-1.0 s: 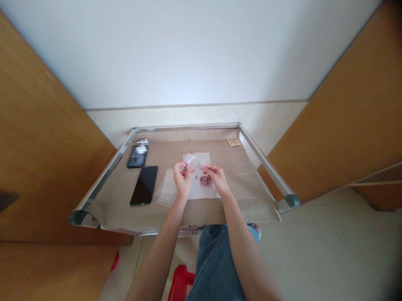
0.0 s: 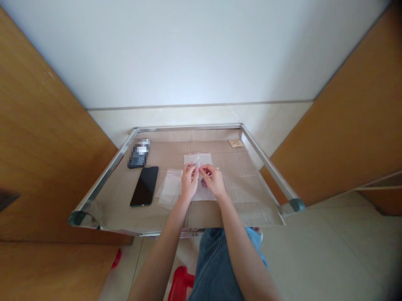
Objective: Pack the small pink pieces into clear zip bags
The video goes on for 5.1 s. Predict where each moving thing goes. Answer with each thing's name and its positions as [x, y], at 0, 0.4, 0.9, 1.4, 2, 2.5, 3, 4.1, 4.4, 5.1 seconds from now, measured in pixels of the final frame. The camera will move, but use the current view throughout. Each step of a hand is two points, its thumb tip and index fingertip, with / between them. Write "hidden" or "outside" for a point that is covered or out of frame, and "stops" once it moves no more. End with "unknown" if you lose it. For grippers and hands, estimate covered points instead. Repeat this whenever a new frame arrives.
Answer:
clear zip bag: [198, 164] [199, 163] [197, 164] [198, 163] [199, 163] [200, 162] [203, 161] [206, 162] [209, 160] [203, 163]
left hand: [197, 169]/[199, 171] [198, 170]/[200, 172] [194, 171]/[197, 173] [193, 169]/[195, 170] [195, 166]/[192, 165] [195, 166]/[192, 165] [198, 168]/[195, 165] [198, 169]/[196, 165] [199, 170]/[198, 168] [195, 166]/[195, 170]
right hand: [201, 169]/[198, 170] [201, 169]/[198, 171] [202, 169]/[201, 171] [204, 168]/[204, 167] [208, 164]/[205, 166] [209, 162]/[204, 165] [207, 162]/[202, 166] [216, 158]/[209, 159] [217, 157]/[210, 160] [212, 160]/[211, 169]

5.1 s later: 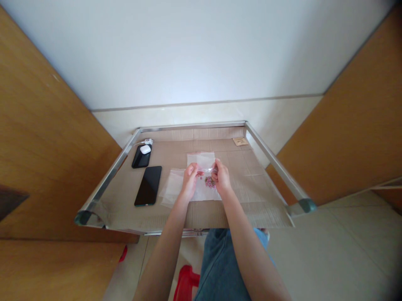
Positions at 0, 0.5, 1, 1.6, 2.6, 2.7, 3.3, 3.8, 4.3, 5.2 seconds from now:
left hand: [198, 166]/[199, 169] [200, 167]/[198, 171] [199, 168]/[196, 170] [196, 167]/[193, 168] [191, 165]/[189, 167] stops
right hand: [216, 159]/[215, 169] [217, 158]/[215, 166] [217, 160]/[218, 167] [215, 160]/[218, 168] [215, 160]/[215, 170] [215, 160]/[215, 170] [215, 160]/[214, 170] [215, 159]/[212, 167] [218, 158]/[212, 165] [213, 158]/[209, 162]

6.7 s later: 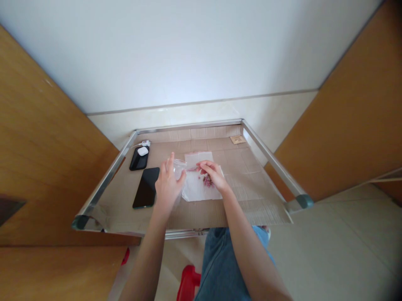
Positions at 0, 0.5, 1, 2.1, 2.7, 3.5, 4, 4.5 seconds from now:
clear zip bag: [179, 171] [179, 177] [178, 178] hidden [172, 185] stops
clear zip bag: [197, 162] [197, 162] [197, 163] [198, 162] [198, 160] [197, 159] [197, 152] [202, 160]
left hand: [183, 171]/[172, 154] [185, 178]/[177, 168] [184, 176]/[177, 164] [190, 170]/[178, 158] [200, 165]/[198, 163] [196, 167]/[197, 166] [191, 157]/[193, 151] [195, 159]/[190, 154]
right hand: [201, 164]/[198, 168] [200, 164]/[198, 168] [202, 163]/[200, 167] [203, 163]/[200, 166] [210, 158]/[206, 161] [214, 157]/[210, 160] [217, 156]/[215, 155] [211, 159]/[209, 162]

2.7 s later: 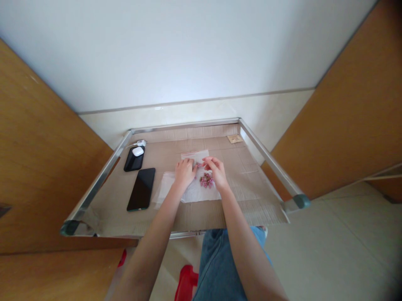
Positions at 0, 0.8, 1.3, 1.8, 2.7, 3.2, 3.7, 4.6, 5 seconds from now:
clear zip bag: [195, 160] [193, 159] [193, 152] [199, 160] [200, 160] [197, 161] stops
left hand: [197, 165]/[194, 163] [193, 167]/[193, 166] [187, 157]/[189, 151] [191, 159]/[187, 153] [194, 162]/[187, 159] [192, 161]/[192, 160] [196, 164]/[191, 160] [198, 164]/[196, 163] [198, 164]/[197, 165]
right hand: [206, 158]/[203, 161] [211, 157]/[207, 160] [213, 156]/[212, 154] [207, 159]/[206, 161] [213, 158]/[210, 160] [207, 161]/[206, 163] [206, 161]/[204, 163] [201, 164]/[200, 166] [200, 164]/[198, 165]

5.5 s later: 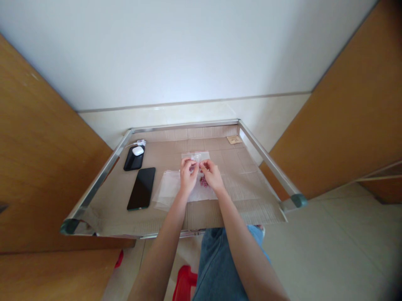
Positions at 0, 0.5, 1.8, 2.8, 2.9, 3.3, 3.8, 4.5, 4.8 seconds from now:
clear zip bag: [197, 160] [197, 159] [197, 160] [197, 161] [198, 161] [200, 161] [206, 159] [211, 159] [213, 156]
left hand: [197, 164]/[197, 165] [198, 165]/[198, 167] [195, 163]/[196, 164] [195, 165]/[193, 161] [195, 165]/[193, 160] [197, 165]/[194, 159] [194, 162]/[192, 158] [199, 165]/[199, 158] [198, 165]/[199, 157]
right hand: [201, 164]/[200, 167] [202, 164]/[201, 166] [204, 166]/[198, 164] [203, 162]/[204, 164] [205, 161]/[205, 164] [206, 160]/[202, 164] [216, 156]/[208, 155] [220, 154]/[211, 156] [225, 153]/[216, 154]

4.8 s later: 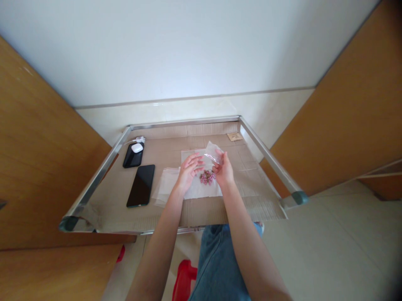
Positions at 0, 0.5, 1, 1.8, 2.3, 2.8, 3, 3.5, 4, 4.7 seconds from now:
clear zip bag: [213, 153] [210, 154] [210, 155] [205, 155] [203, 158] [202, 157] [203, 156] [204, 156] [201, 158] [201, 159]
left hand: [198, 162]/[199, 154] [200, 164]/[204, 159] [199, 164]/[202, 157] [198, 163]/[199, 157] [196, 160]/[195, 159] [195, 159]/[192, 159] [195, 159]/[192, 159] [204, 165]/[195, 151] [200, 162]/[196, 154] [197, 162]/[195, 159]
right hand: [225, 150]/[216, 151] [221, 151]/[211, 153] [216, 154]/[211, 159] [215, 154]/[211, 158] [211, 155]/[210, 163] [212, 154]/[208, 159] [213, 155]/[208, 158] [214, 155]/[209, 157] [211, 155]/[210, 163] [210, 155]/[211, 164]

